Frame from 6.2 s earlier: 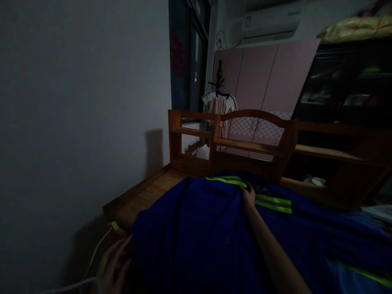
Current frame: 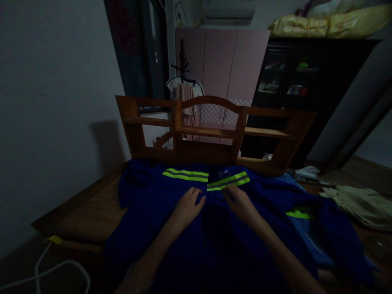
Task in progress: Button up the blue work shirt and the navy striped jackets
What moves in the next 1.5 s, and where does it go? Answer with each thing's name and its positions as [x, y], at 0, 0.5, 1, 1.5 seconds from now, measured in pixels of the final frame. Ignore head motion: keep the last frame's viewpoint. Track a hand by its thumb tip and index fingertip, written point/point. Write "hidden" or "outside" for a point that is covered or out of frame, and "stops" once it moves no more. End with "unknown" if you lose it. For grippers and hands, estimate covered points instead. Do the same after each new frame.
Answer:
blue work jacket with reflective stripes: [203, 225] [204, 213] [198, 209] [201, 211]
left hand: [203, 198]/[204, 194] [203, 181]/[202, 175] stops
right hand: [227, 194]/[223, 191] [224, 178]/[224, 172] [212, 184]/[208, 182] [211, 185]/[210, 176]

